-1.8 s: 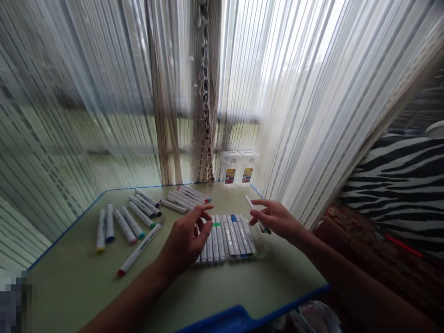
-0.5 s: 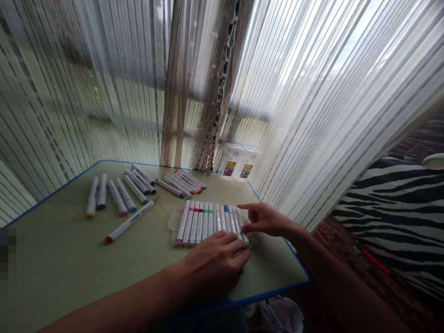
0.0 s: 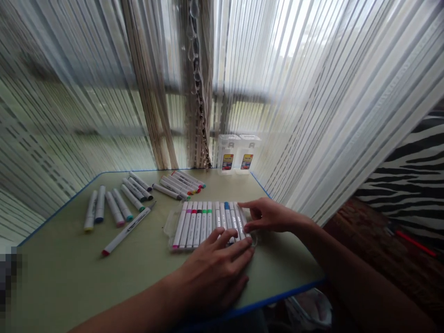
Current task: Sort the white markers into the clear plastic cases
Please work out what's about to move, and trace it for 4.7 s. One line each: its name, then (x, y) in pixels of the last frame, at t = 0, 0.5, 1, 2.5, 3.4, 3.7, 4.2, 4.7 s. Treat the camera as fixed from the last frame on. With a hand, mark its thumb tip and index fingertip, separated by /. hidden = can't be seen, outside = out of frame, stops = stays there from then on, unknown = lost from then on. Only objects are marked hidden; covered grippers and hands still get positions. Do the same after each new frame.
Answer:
white marker with green cap: (244, 223) (227, 234) stops
left hand: (251, 281)/(257, 255) (215, 248)/(222, 227) (172, 258)/(175, 233) (179, 272)/(174, 251) (175, 269)/(171, 253) (174, 266)/(170, 251) (172, 264)/(168, 250) (167, 262)/(164, 247)
right hand: (243, 231)/(235, 208) (211, 203)/(213, 205) (190, 205)/(186, 210) (198, 208)/(194, 216) (204, 207)/(200, 213) (205, 207)/(200, 213) (208, 204)/(203, 210) (210, 200)/(205, 206)

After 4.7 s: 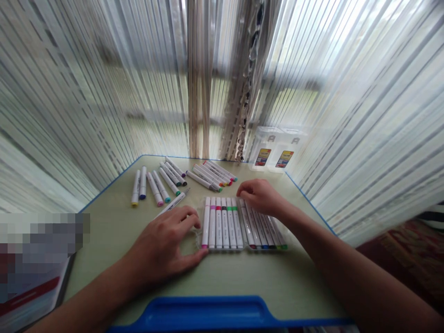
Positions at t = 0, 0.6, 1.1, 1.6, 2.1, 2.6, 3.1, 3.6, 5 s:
left hand: (204, 247)/(200, 233) (203, 246)/(198, 230) (202, 246)/(198, 230) (203, 245)/(197, 230) (204, 245)/(196, 229) (202, 243)/(195, 228) stops
right hand: (244, 194)/(237, 198) (245, 194)/(239, 200) (249, 194)/(245, 200) (254, 193)/(249, 200) unknown

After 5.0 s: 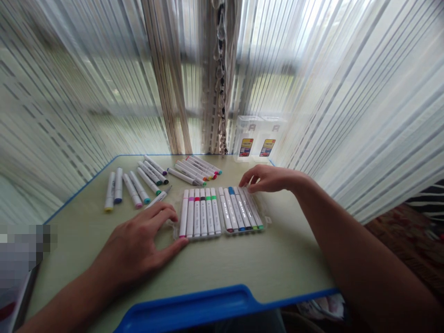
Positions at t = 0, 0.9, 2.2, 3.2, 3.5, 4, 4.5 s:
clear hinged marker case with handle: (220, 213) (213, 213) (177, 200) (183, 216) (182, 216) (172, 222) (176, 215)
left hand: (184, 239)/(176, 225) (175, 235)/(172, 211) (177, 230)/(195, 218) (180, 221)/(178, 213) (177, 224)/(183, 202) (168, 216)/(177, 201) (167, 205)/(168, 192)
right hand: (250, 191)/(241, 189) (241, 159)/(238, 169) (195, 226)/(183, 192) (212, 217)/(206, 196) (212, 218)/(202, 198) (203, 216)/(203, 205) (200, 204)/(204, 180)

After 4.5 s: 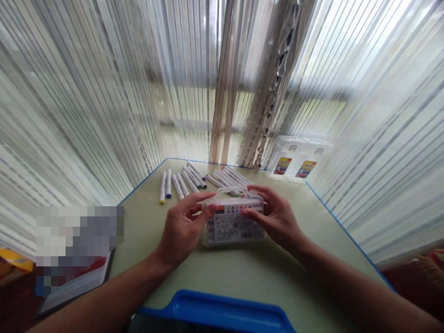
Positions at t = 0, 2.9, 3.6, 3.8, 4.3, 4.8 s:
clear hinged marker case with handle: (234, 218) (252, 209) (247, 195) (246, 192) (246, 185) (247, 183)
left hand: (218, 208)/(216, 196) (231, 174)/(255, 189) (223, 182)/(240, 189) (224, 178)/(234, 185) (226, 179)/(228, 168) (227, 188)/(229, 168)
right hand: (244, 213)/(246, 191) (266, 183)/(269, 197) (270, 183)/(254, 192) (270, 182)/(255, 190) (270, 182)/(258, 178) (271, 191)/(260, 180)

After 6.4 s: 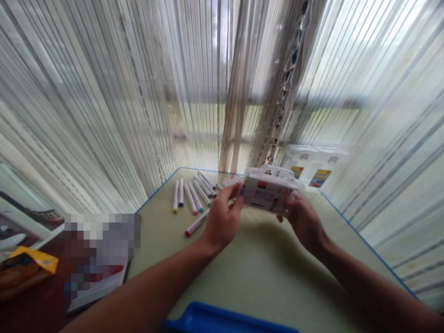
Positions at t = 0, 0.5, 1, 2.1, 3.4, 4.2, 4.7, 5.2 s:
clear hinged marker case with handle: (271, 192) (274, 198) (267, 196) (252, 195) (260, 198) (257, 206) (260, 202) (262, 199)
left hand: (244, 198)/(244, 184) (267, 211)/(263, 187) (244, 193)/(242, 183) (239, 194)/(235, 184) (262, 208)/(260, 190) (235, 195)/(245, 193) (243, 193)/(237, 180) (250, 194)/(249, 189)
right hand: (286, 202)/(280, 190) (286, 193)/(280, 198) (283, 196)/(274, 195) (266, 217)/(265, 190) (286, 192)/(277, 185) (282, 193)/(267, 200) (277, 198)/(268, 196) (284, 200)/(274, 183)

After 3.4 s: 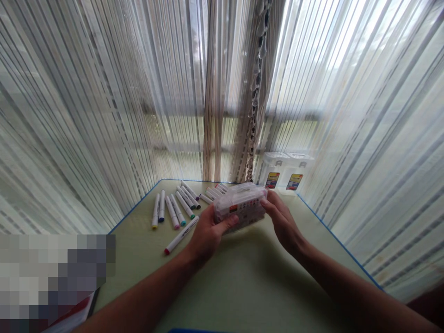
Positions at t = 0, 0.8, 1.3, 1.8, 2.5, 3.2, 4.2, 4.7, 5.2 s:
clear hinged marker case with handle: (240, 206) (238, 215) (241, 210) (242, 207) (238, 202) (243, 207) (260, 200) (298, 202) (291, 194)
left hand: (241, 216)/(239, 199) (217, 205)/(227, 202) (223, 203)/(219, 190) (230, 203)/(230, 198) (230, 203)/(227, 198) (245, 221)/(232, 207) (247, 206)/(244, 201) (281, 208)/(280, 201) (279, 199)/(274, 190)
right hand: (263, 198)/(255, 192) (259, 199)/(247, 207) (256, 204)/(249, 203) (263, 206)/(253, 190) (242, 223)/(254, 189) (235, 235)/(244, 203) (283, 205)/(275, 201) (313, 206)/(304, 201) (304, 200)/(299, 193)

